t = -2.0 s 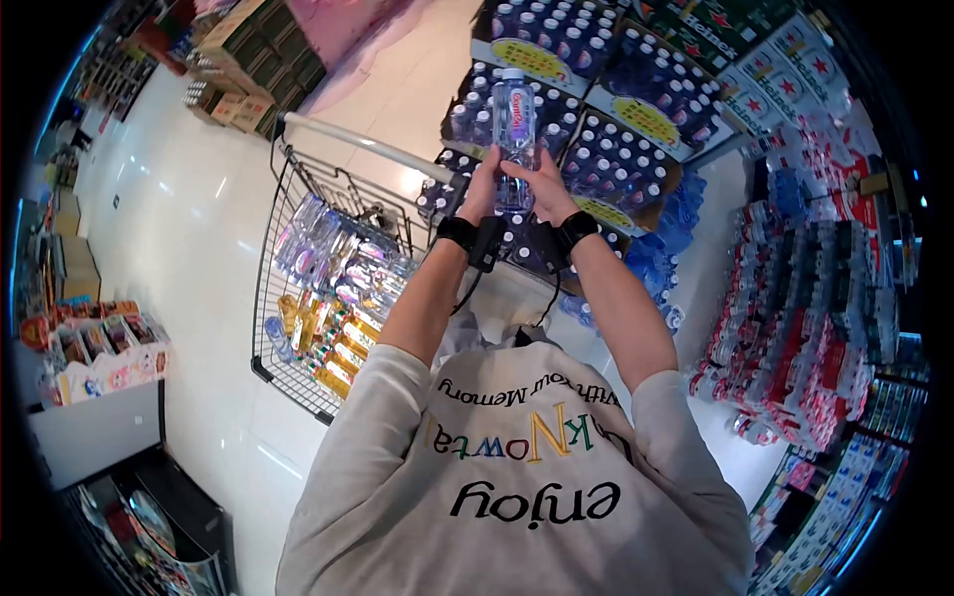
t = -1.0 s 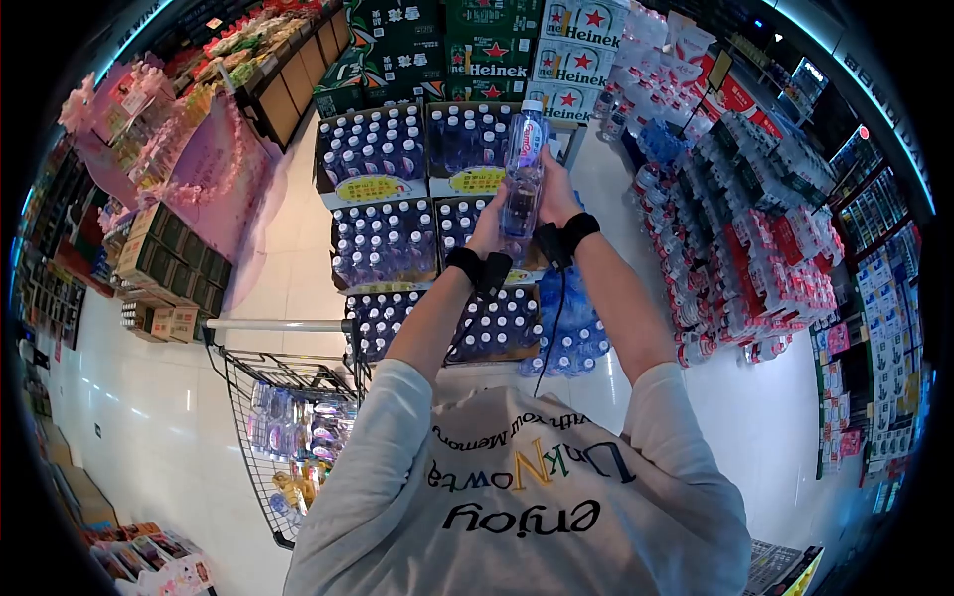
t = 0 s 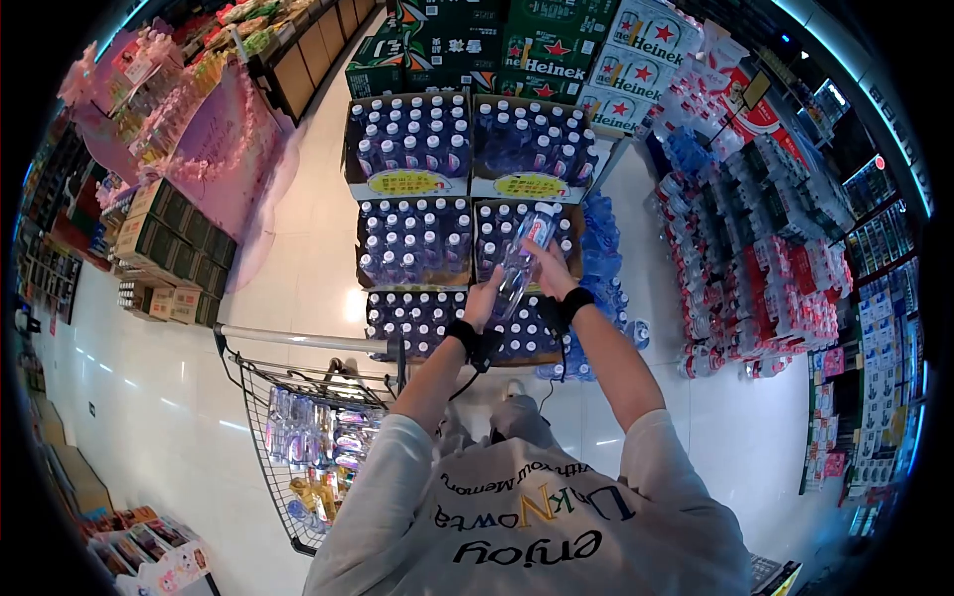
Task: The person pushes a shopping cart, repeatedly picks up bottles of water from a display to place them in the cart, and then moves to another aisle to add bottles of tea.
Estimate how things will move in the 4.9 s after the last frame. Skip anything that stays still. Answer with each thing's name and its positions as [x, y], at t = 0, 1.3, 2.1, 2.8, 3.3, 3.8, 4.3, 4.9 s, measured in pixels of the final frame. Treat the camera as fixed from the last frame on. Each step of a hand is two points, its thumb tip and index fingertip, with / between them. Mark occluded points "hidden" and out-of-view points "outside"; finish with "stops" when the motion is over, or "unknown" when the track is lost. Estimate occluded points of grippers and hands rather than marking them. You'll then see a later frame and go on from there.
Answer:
clear water bottle with white cap: [520, 262] [521, 151] hidden hidden hidden hidden hidden hidden
clear water bottle with white cap: hidden hidden hidden [296, 433] [299, 428] [312, 440] [349, 399] [528, 279]
left hand: [498, 263]/[503, 276] [517, 167]/[506, 152] [347, 303]/[344, 294] [290, 449]/[303, 444] [287, 448]/[300, 447] [296, 447]/[305, 444] [289, 413]/[304, 390] [488, 260]/[514, 251]
right hand: [529, 235]/[529, 230] [520, 150]/[527, 130] [371, 252]/[363, 254] [300, 416]/[294, 414] [313, 413]/[308, 409] [315, 417]/[313, 402] [393, 375]/[387, 369] [575, 317]/[557, 313]

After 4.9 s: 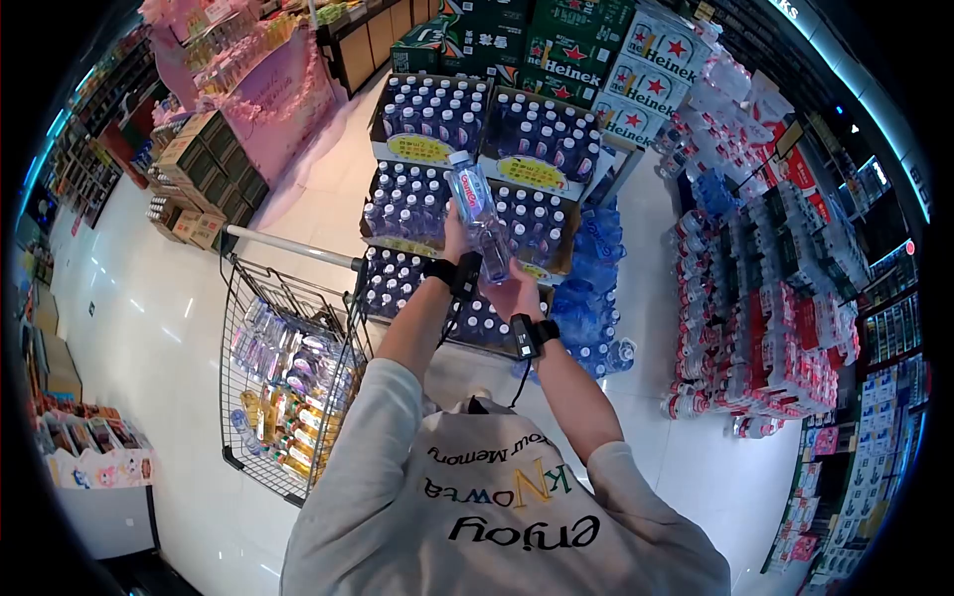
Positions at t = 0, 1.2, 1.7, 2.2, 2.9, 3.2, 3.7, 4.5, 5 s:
clear water bottle with white cap: [479, 215] [455, 257] [503, 290] [543, 238] [533, 248] stops
left hand: [449, 193]/[474, 192] [437, 234]/[461, 240] [490, 266]/[495, 284] [530, 231]/[532, 230] [527, 249]/[525, 242] [492, 260]/[492, 259] [322, 257]/[333, 253] [314, 377]/[309, 397] [316, 379]/[321, 389]
right hand: [513, 254]/[498, 248] [476, 273]/[466, 273] [497, 293]/[500, 282] [534, 235]/[544, 223] [533, 246]/[540, 232] [525, 256]/[530, 245] [348, 227]/[346, 219] [321, 344]/[321, 343] [318, 338]/[318, 337]

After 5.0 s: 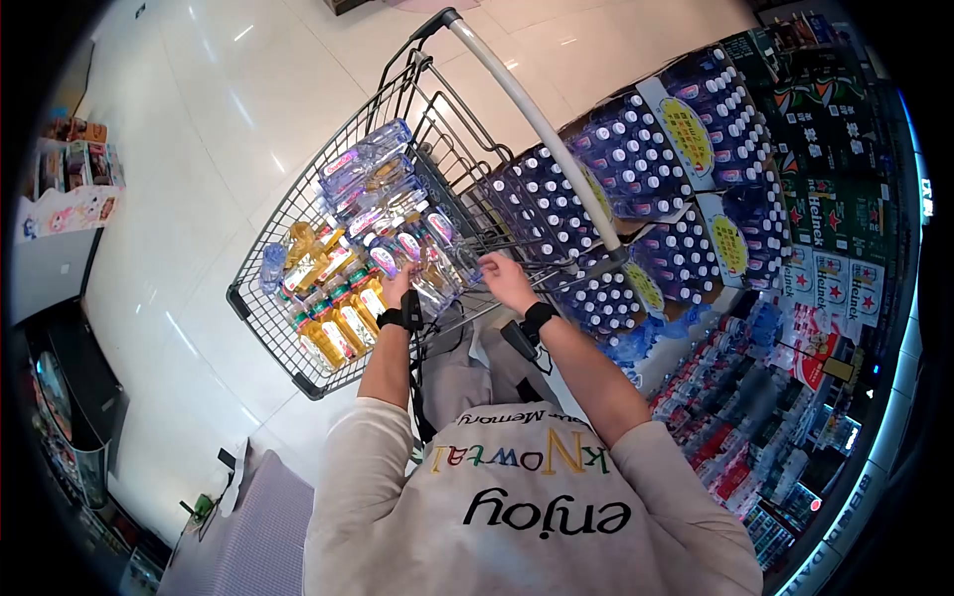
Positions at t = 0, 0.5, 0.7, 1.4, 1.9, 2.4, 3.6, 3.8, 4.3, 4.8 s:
clear water bottle with white cap: [400, 273] [572, 254] [689, 292] [696, 333] [642, 327] [637, 324] [699, 321] [686, 317] [688, 312] hidden
left hand: [408, 261]/[399, 266] [581, 247]/[568, 233] [692, 279]/[690, 270] [669, 325]/[675, 333] [614, 322]/[627, 330] [609, 322]/[619, 330] [684, 325]/[682, 311] [678, 320]/[676, 309] [658, 318]/[655, 314] [643, 248]/[644, 240]
right hand: [487, 265]/[483, 258] [626, 241]/[602, 229] [725, 273]/[703, 266] [738, 333]/[722, 325] [683, 310]/[665, 309] [673, 305]/[654, 306] [699, 318]/[708, 318] [685, 315]/[696, 311] [663, 325]/[663, 324] [708, 229]/[705, 224]

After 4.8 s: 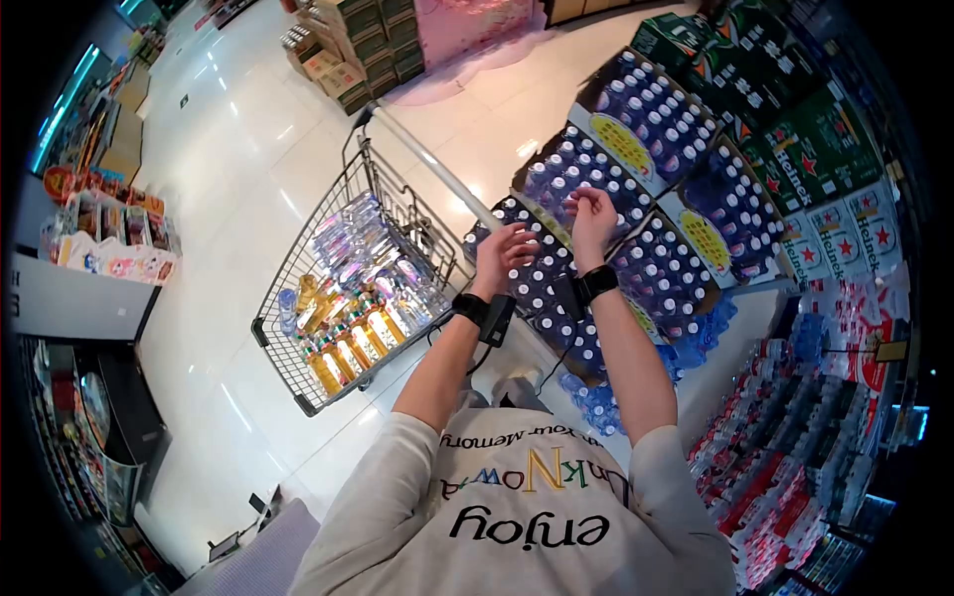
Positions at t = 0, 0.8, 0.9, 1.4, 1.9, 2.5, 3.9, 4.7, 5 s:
clear water bottle with white cap: hidden [400, 300] [399, 295] [392, 291] [387, 230] [627, 276] [586, 313] [595, 217] [585, 220]
left hand: [508, 227]/[521, 225] [420, 311]/[411, 318] [421, 301]/[407, 315] [405, 294]/[410, 302] [397, 233]/[402, 233] [626, 295]/[620, 275] [555, 310]/[561, 323] [581, 230]/[580, 213] [572, 233]/[571, 222]
right hand: [582, 195]/[576, 191] [436, 279]/[432, 277] [439, 278]/[435, 277] [428, 274]/[427, 273] [456, 219]/[451, 217] [661, 238]/[636, 237] [592, 300]/[593, 295] [585, 224]/[600, 210] [577, 229]/[589, 213]

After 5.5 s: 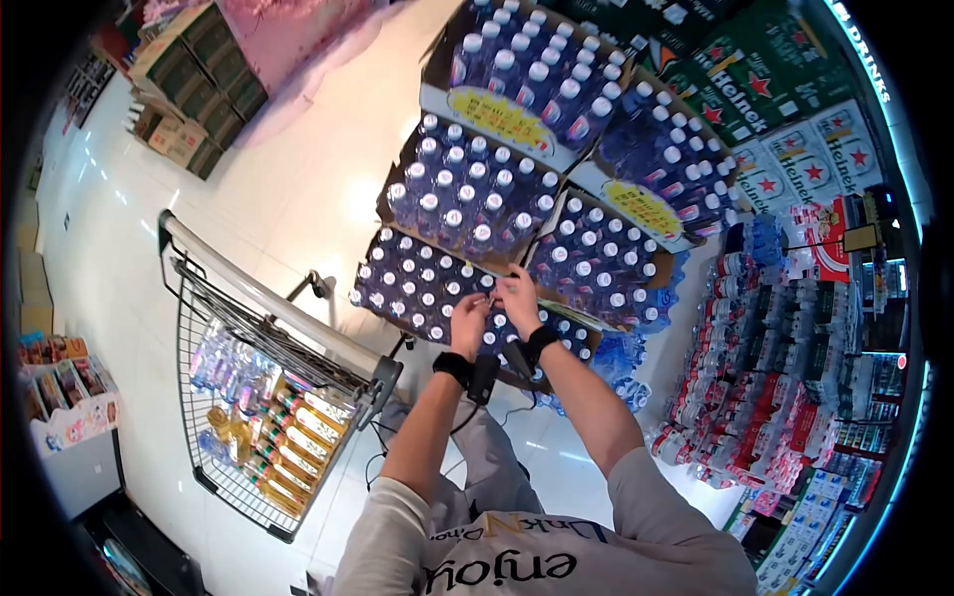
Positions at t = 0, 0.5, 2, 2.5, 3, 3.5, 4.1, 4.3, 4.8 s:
clear water bottle with white cap: hidden hidden [299, 384] [249, 377] [261, 370] [479, 307] [529, 321] [495, 330] [492, 325]
left hand: [485, 298]/[486, 288] [307, 354]/[325, 340] [292, 371]/[296, 375] [246, 360]/[260, 364] [230, 358]/[239, 331] [436, 301]/[469, 290] [486, 325]/[519, 316] [451, 345]/[482, 329] [443, 337]/[477, 326]
right hand: [498, 278]/[508, 259] [349, 317]/[337, 300] [321, 407]/[324, 378] [254, 420]/[263, 384] [262, 389]/[263, 357] [501, 343]/[491, 312] [587, 290]/[545, 303] [552, 289]/[504, 299] [551, 280]/[492, 280]

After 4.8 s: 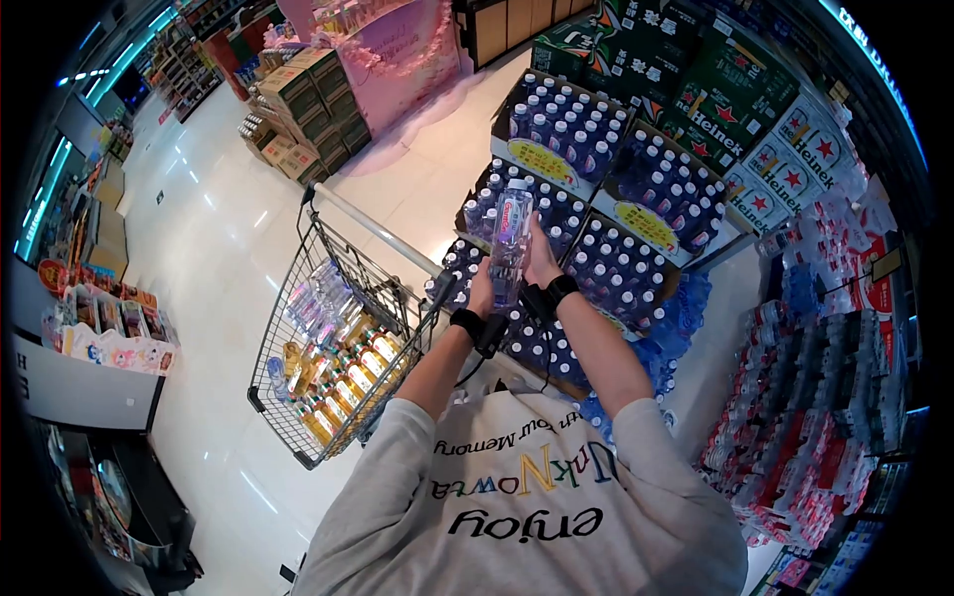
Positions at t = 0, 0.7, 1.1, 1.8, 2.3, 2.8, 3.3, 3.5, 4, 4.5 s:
clear water bottle with white cap: [510, 244] [606, 229] [644, 156] [641, 168] hidden hidden hidden hidden hidden hidden
clear water bottle with white cap: [334, 318] [334, 318] [334, 318] [334, 318] [334, 318] [334, 318] [339, 323] [336, 319] [336, 323] [321, 292]
left hand: [482, 251]/[504, 255] [582, 231]/[586, 240] [628, 176]/[629, 159] [611, 191]/[612, 183] [494, 174]/[494, 169] [347, 323]/[352, 321] [326, 326]/[338, 328] [323, 323]/[335, 326] [321, 328]/[330, 330] [299, 283]/[311, 286]
right hand: [536, 210]/[510, 216] [624, 200]/[630, 198] [640, 151]/[654, 139] [642, 167]/[648, 148] [527, 179]/[522, 174] [359, 295]/[358, 293] [382, 317]/[382, 317] [381, 319]/[381, 318] [383, 320]/[384, 318] [348, 268]/[347, 271]

